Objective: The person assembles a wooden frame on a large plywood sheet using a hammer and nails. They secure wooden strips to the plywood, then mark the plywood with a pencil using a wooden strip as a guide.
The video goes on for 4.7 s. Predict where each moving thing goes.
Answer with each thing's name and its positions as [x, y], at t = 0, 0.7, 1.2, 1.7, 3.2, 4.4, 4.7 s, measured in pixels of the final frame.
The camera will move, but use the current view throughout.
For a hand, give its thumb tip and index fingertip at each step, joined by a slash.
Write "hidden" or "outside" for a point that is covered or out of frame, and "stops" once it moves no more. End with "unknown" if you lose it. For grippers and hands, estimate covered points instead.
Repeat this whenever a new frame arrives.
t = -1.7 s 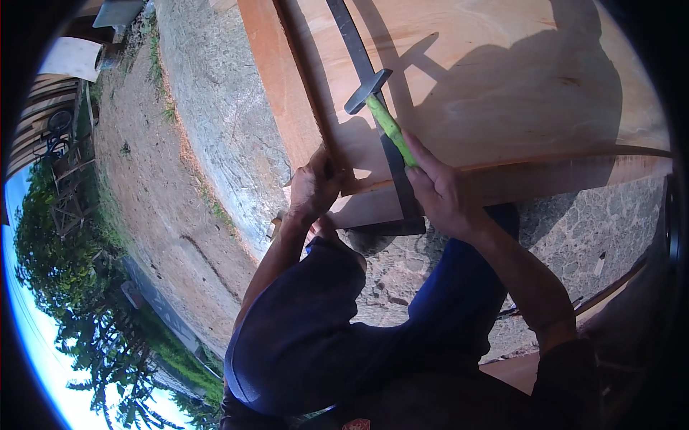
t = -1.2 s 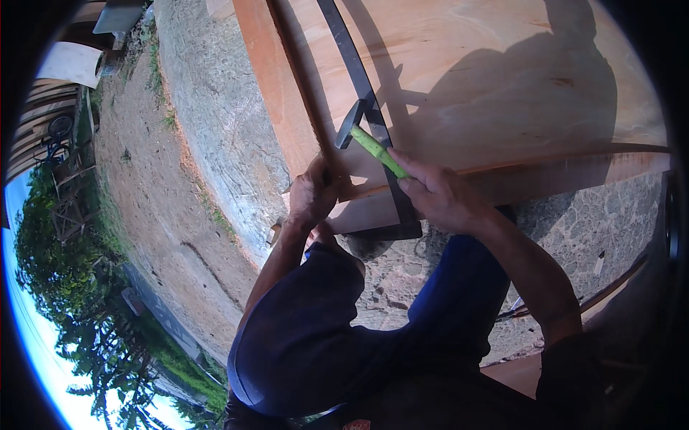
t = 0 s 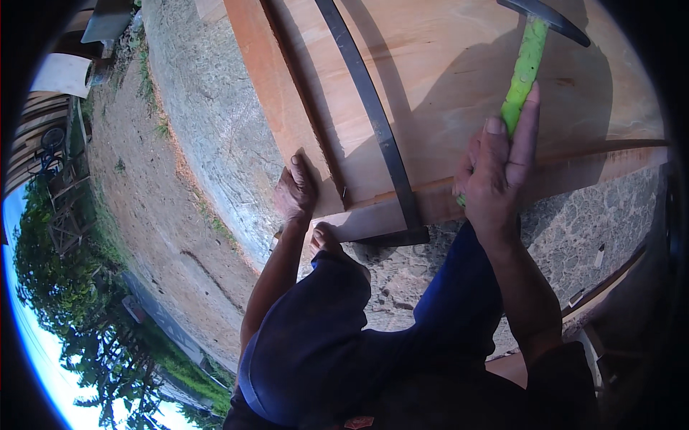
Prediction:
hammer with green handle: [525, 67] [567, 71] [381, 202] [478, 50] [374, 155] [317, 182] [305, 166]
left hand: [295, 156]/[298, 168] [293, 157]/[300, 170] [297, 150]/[300, 162] [295, 158]/[300, 171] [294, 177]/[308, 177] [320, 208]/[328, 203] [339, 220]/[344, 217]
right hand: [430, 168]/[426, 119] [435, 173]/[431, 124] [419, 206]/[412, 161] [436, 179]/[437, 121] [400, 223]/[386, 188] [346, 224]/[334, 196] [328, 209]/[322, 202]

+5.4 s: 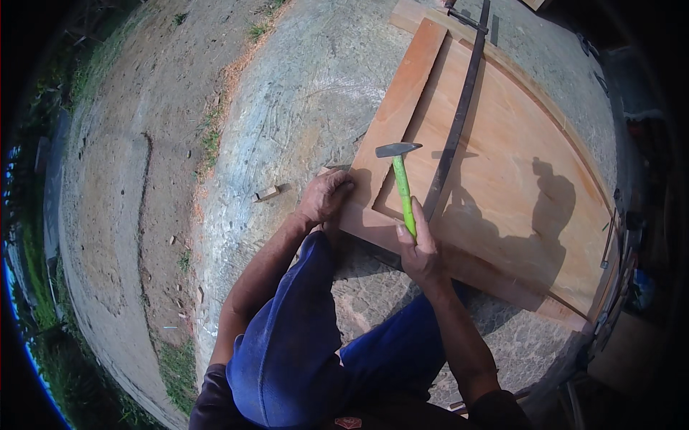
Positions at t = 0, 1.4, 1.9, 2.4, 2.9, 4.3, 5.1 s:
hammer with green handle: [403, 183] [385, 178] [383, 179] [389, 183] [384, 184] [387, 154] [388, 166]
right hand: [402, 227]/[412, 197] [405, 220]/[405, 187] [401, 218]/[401, 185] [402, 221]/[406, 189] [401, 219]/[401, 188] [415, 179]/[406, 154] [414, 186]/[409, 164]

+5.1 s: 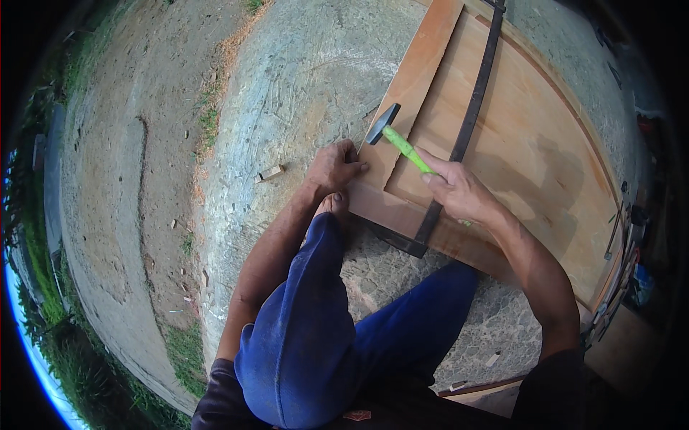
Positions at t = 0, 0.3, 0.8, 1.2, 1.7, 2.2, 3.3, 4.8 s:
hammer with green handle: [404, 147] [412, 135] [416, 125] [469, 88] [398, 170] [496, 88] [389, 197] [411, 159]
left hand: [364, 170]/[350, 164] [363, 170]/[349, 164] [349, 188]/[345, 177] [345, 184]/[348, 175] [341, 190]/[347, 177] [339, 193]/[345, 178] [343, 198]/[349, 185] [340, 188]/[348, 178]
right hand: [432, 170]/[425, 145] [431, 165]/[426, 135] [436, 170]/[432, 140] [442, 162]/[440, 133] [435, 185]/[431, 153] [454, 156]/[461, 124] [423, 201]/[420, 159] [422, 205]/[434, 167]

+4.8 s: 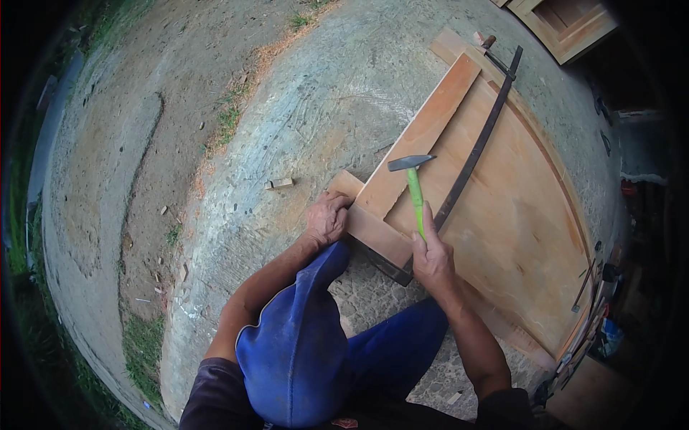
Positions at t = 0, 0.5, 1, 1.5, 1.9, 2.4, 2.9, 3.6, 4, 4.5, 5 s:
hammer with green handle: [416, 193] [404, 193] [438, 229] [448, 333] hidden hidden hidden hidden hidden hidden hidden
long metal bar clamp: [482, 140] [482, 140] [482, 140] [482, 140] [482, 140] [482, 140] [482, 140] [484, 164] [484, 161] [488, 155] [489, 155]
left hand: [342, 211]/[351, 203] [339, 209]/[348, 202] [352, 205]/[349, 200] [301, 152]/[307, 157] [353, 134]/[344, 141] [371, 78]/[362, 73] [366, 85]/[362, 76] [364, 95]/[362, 82] stops
right hand: [419, 235]/[434, 203] [413, 238]/[421, 201] [430, 260]/[432, 250] [430, 344]/[432, 348] [404, 349]/[407, 350] [483, 246]/[490, 238] [498, 59]/[497, 63] [485, 51]/[493, 54] [478, 49]/[485, 56] [482, 48]/[494, 56] [481, 50]/[484, 55]

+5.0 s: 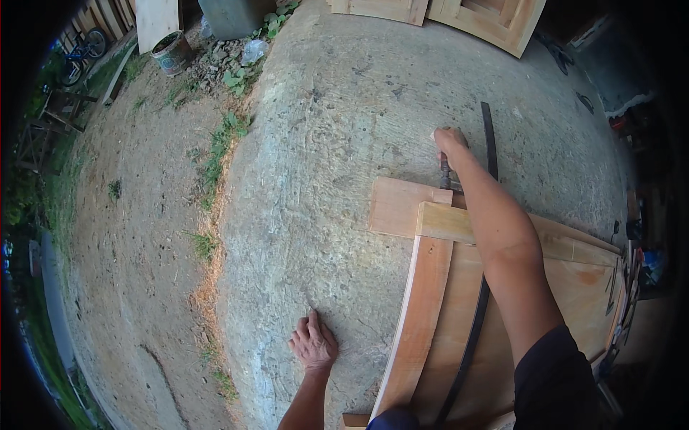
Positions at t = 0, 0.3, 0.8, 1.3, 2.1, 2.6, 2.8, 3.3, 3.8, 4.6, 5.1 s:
long metal bar clamp: [484, 292] [484, 292] [484, 291] [486, 288] [465, 309] [446, 294] [464, 327] [541, 383] outside outside outside
left hand: [323, 327]/[313, 312] [322, 328]/[312, 314] [323, 326]/[314, 311] [322, 326]/[313, 312] [314, 320]/[301, 305] [315, 305]/[306, 299] [287, 281]/[280, 270] [315, 378]/[319, 352] [463, 426]/[468, 422] [454, 429]/[461, 422] outside
right hand: [433, 136]/[439, 137] [427, 129]/[430, 136] [440, 117]/[431, 133] [442, 130]/[445, 135] [463, 233]/[472, 211] [423, 397]/[420, 399] [445, 391]/[438, 399] [514, 429]/outside outside outside outside

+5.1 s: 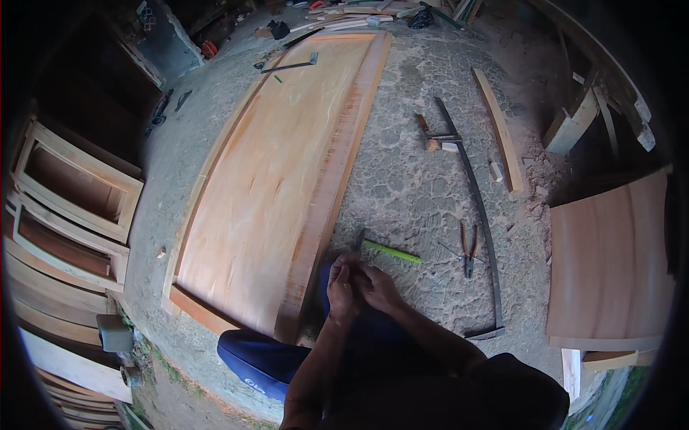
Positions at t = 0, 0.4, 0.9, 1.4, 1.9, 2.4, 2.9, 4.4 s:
small plywood panel: [611, 263] [611, 263] [611, 263] [611, 263] [611, 263] [611, 263] [614, 258] [587, 148]
left hand: [348, 266]/[350, 256] [326, 291]/[322, 273] [251, 353]/[247, 345] [273, 360]/[275, 365] [283, 340]/[291, 327] [321, 191]/[317, 207] [507, 282]/[481, 274] unknown
right hand: [357, 279]/[356, 265] [392, 263]/[390, 264] [412, 264]/[422, 249] [404, 352]/[404, 315] [509, 354]/[507, 349] [641, 301]/[644, 295] unknown

